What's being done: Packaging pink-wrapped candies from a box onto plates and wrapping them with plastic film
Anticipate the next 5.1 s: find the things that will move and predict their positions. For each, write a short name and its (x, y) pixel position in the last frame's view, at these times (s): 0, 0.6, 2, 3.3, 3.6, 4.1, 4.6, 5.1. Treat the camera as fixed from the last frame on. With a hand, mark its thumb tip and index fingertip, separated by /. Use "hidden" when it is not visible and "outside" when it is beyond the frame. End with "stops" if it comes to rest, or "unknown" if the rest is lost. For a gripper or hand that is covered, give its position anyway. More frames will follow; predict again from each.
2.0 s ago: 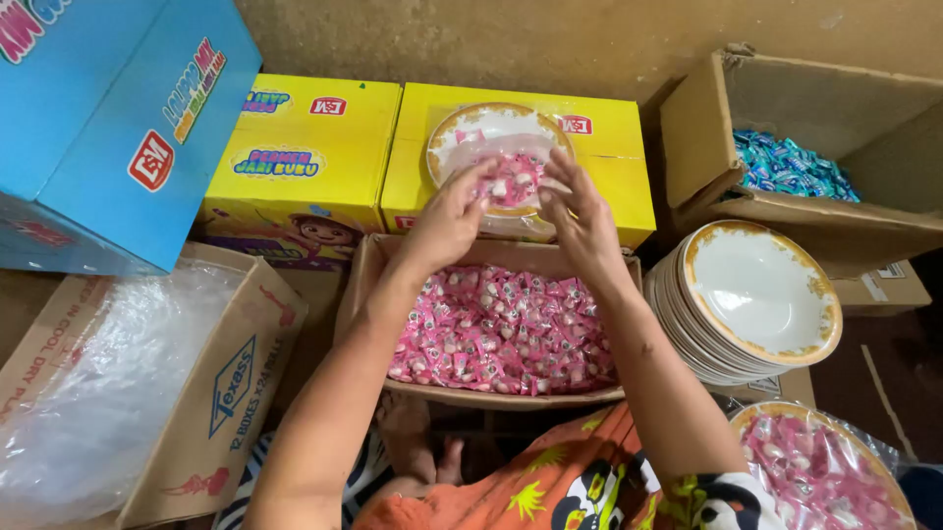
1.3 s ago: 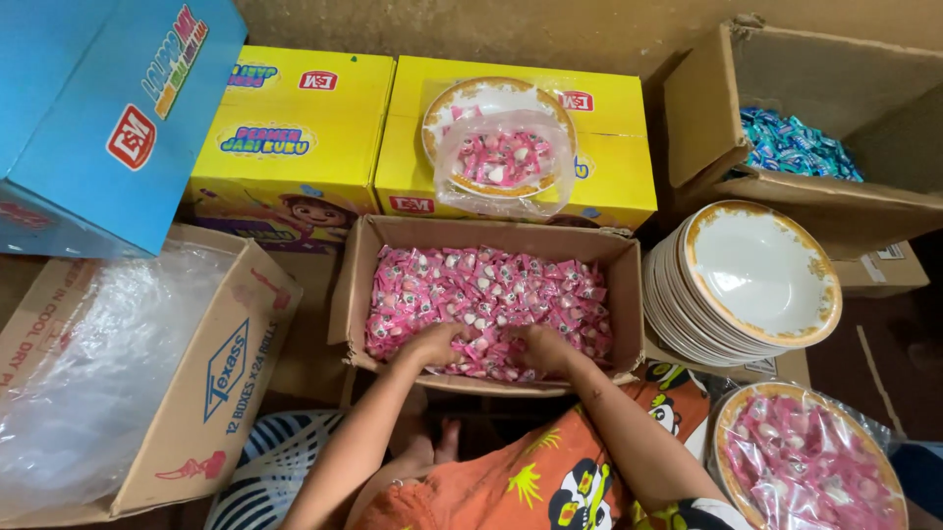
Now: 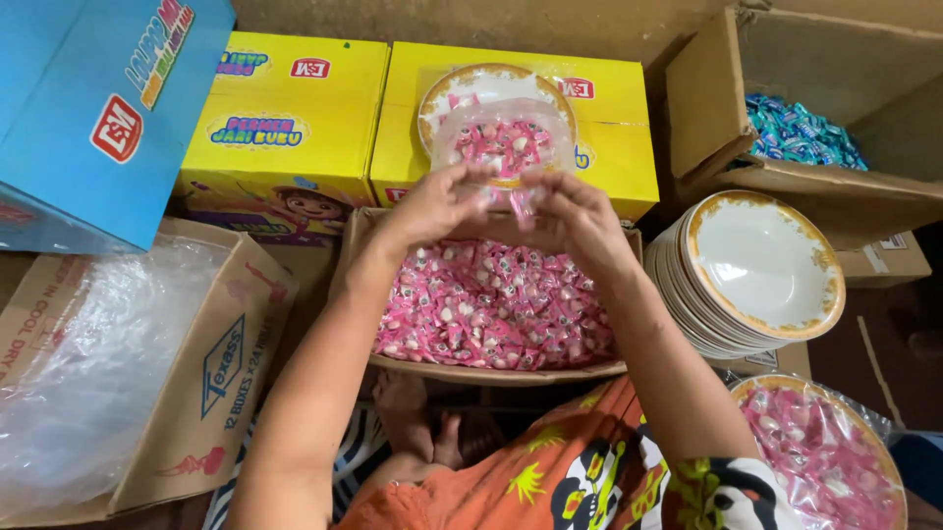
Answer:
handful of pink candies: hidden hidden hidden hidden hidden (453, 295) (476, 266) hidden
handful of pink candies: hidden hidden hidden hidden hidden (517, 293) (526, 252) hidden
left hand: (486, 208)/(492, 171) (470, 277)/(474, 258) (425, 260)/(448, 262) (457, 349)/(474, 327) (458, 347)/(456, 334) (430, 265)/(449, 263) (477, 272)/(487, 238) (459, 290)/(474, 282)
right hand: (543, 198)/(529, 179) (479, 153)/(489, 159) (573, 258)/(520, 265) (515, 355)/(511, 348) (504, 338)/(510, 338) (559, 263)/(519, 277) (536, 256)/(520, 235) (525, 301)/(509, 289)

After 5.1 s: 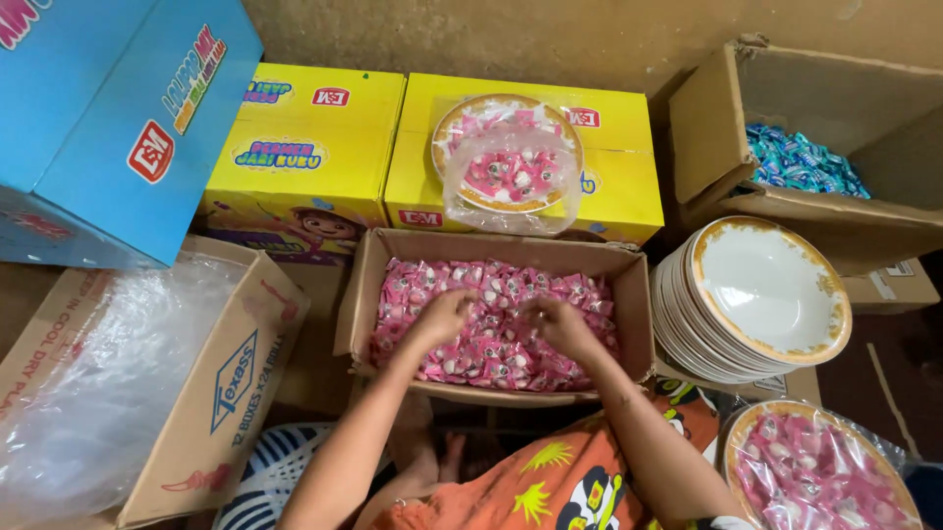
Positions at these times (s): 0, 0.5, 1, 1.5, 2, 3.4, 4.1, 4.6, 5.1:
handful of pink candies: hidden hidden (459, 314) (476, 287) hidden hidden hidden hidden hidden
handful of pink candies: hidden hidden (525, 319) (545, 288) hidden hidden hidden hidden hidden
left hand: (468, 312)/(483, 305) (478, 377)/(477, 353) (440, 284)/(457, 282) (479, 291)/(498, 270) (465, 313)/(486, 301) (462, 315)/(463, 283) (477, 267)/(498, 241) (457, 328)/(472, 321) (461, 381)/(472, 373)
right hand: (533, 324)/(517, 313) (522, 362)/(514, 356) (579, 278)/(532, 283) (558, 289)/(540, 269) (524, 316)/(514, 314) (561, 288)/(527, 285) (510, 197)/(500, 180) (516, 259)/(507, 252) (521, 366)/(506, 355)

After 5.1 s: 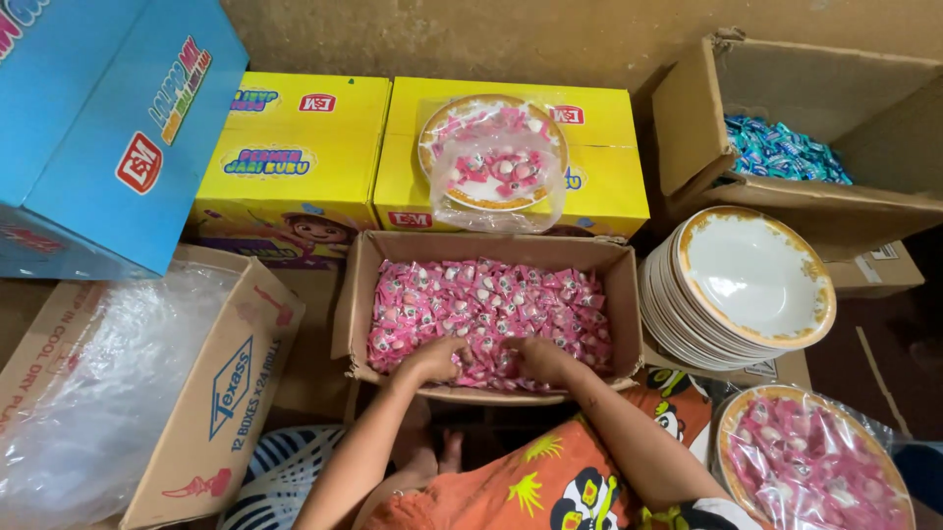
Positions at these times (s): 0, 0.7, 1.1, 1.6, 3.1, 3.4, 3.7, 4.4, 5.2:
handful of pink candies: hidden (444, 323) (468, 261) hidden hidden hidden hidden hidden hidden
handful of pink candies: hidden (511, 316) (525, 238) hidden hidden hidden hidden hidden hidden
left hand: (456, 375)/(467, 366) (420, 281)/(443, 276) (471, 268)/(488, 236) (454, 324)/(469, 314) (453, 325)/(460, 293) (466, 202)/(478, 161) (460, 299)/(476, 282) (461, 353)/(462, 357) (433, 291)/(446, 296)
right hand: (515, 358)/(500, 348) (567, 274)/(524, 276) (546, 246)/(526, 217) (520, 340)/(506, 331) (529, 321)/(512, 307) (528, 194)/(551, 140) (532, 293)/(523, 287) (513, 355)/(505, 341) (585, 272)/(531, 271)

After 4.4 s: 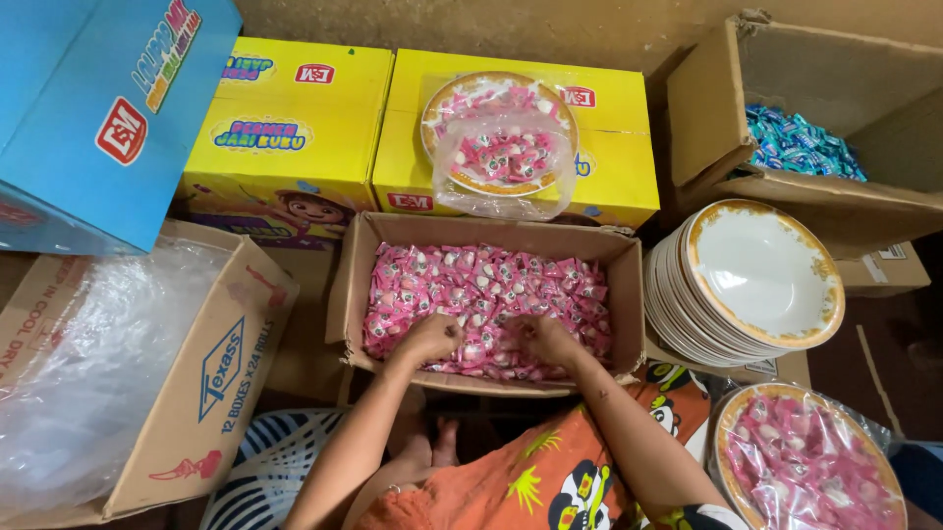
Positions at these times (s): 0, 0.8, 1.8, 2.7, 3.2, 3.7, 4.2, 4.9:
left hand: (460, 341)/(461, 344) (434, 277)/(447, 283) (444, 299)/(449, 282) (462, 295)/(475, 282) (459, 352)/(463, 337) (446, 290)/(451, 283) (447, 303)/(459, 277) (455, 297)/(464, 281)
right hand: (513, 345)/(505, 330) (592, 264)/(536, 260) (592, 264)/(536, 261) (515, 319)/(502, 307) (511, 357)/(504, 346) (539, 282)/(509, 296) (537, 304)/(528, 291) (465, 170)/(473, 171)

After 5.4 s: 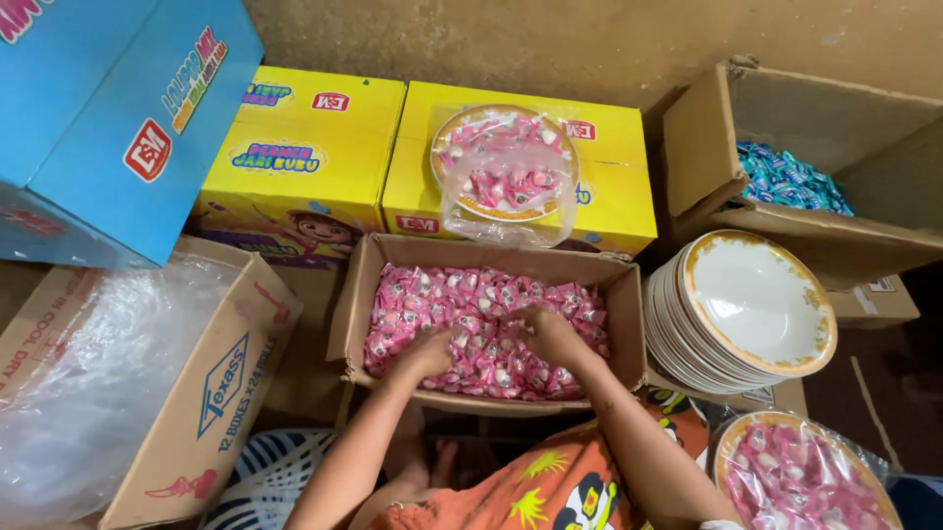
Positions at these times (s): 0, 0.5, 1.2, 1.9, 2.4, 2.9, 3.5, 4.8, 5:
left hand: (450, 357)/(464, 336) (458, 376)/(456, 361) (439, 302)/(449, 302) (480, 212)/(488, 173) (450, 367)/(466, 347) (459, 352)/(460, 361) (459, 332)/(465, 299) (458, 365)/(466, 352) (462, 371)/(470, 354)
right hand: (514, 334)/(505, 322) (514, 369)/(510, 336) (527, 336)/(519, 312) (559, 206)/(570, 162) (502, 371)/(500, 348) (506, 351)/(504, 348) (536, 323)/(516, 308) (503, 311)/(500, 311) (499, 395)/(487, 369)

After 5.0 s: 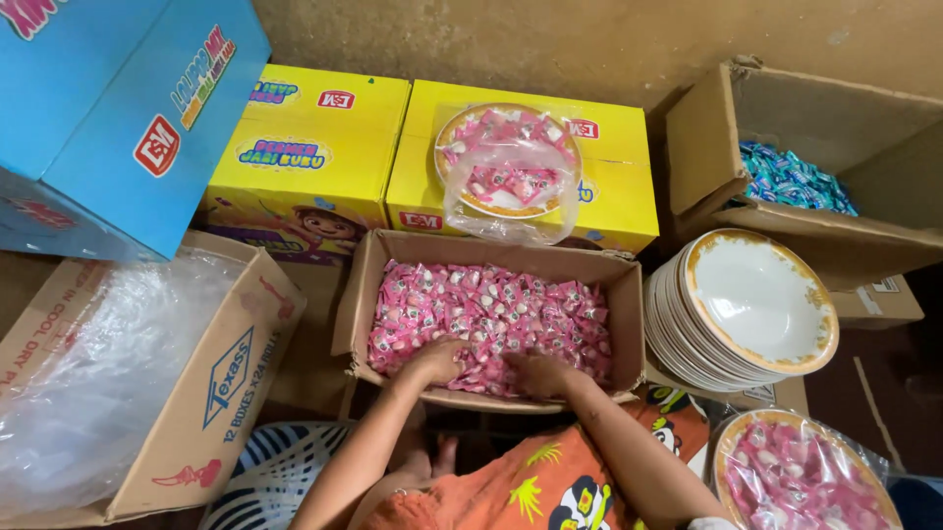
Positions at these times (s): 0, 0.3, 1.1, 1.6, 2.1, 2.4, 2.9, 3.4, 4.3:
handful of pink candies: hidden hidden (458, 315) (477, 315) hidden hidden hidden hidden hidden
left hand: (465, 364)/(472, 348) (453, 382)/(468, 364) (427, 281)/(455, 284) (476, 324)/(495, 300) (467, 310)/(477, 295) (458, 368)/(467, 358) (460, 362)/(456, 343) (451, 290)/(460, 295) (482, 216)/(486, 187)
right hand: (501, 387)/(490, 362) (513, 378)/(508, 372) (588, 285)/(538, 286) (541, 314)/(520, 304) (528, 300)/(520, 295) (500, 379)/(491, 364) (510, 368)/(505, 351) (574, 283)/(522, 288) (543, 198)/(569, 154)

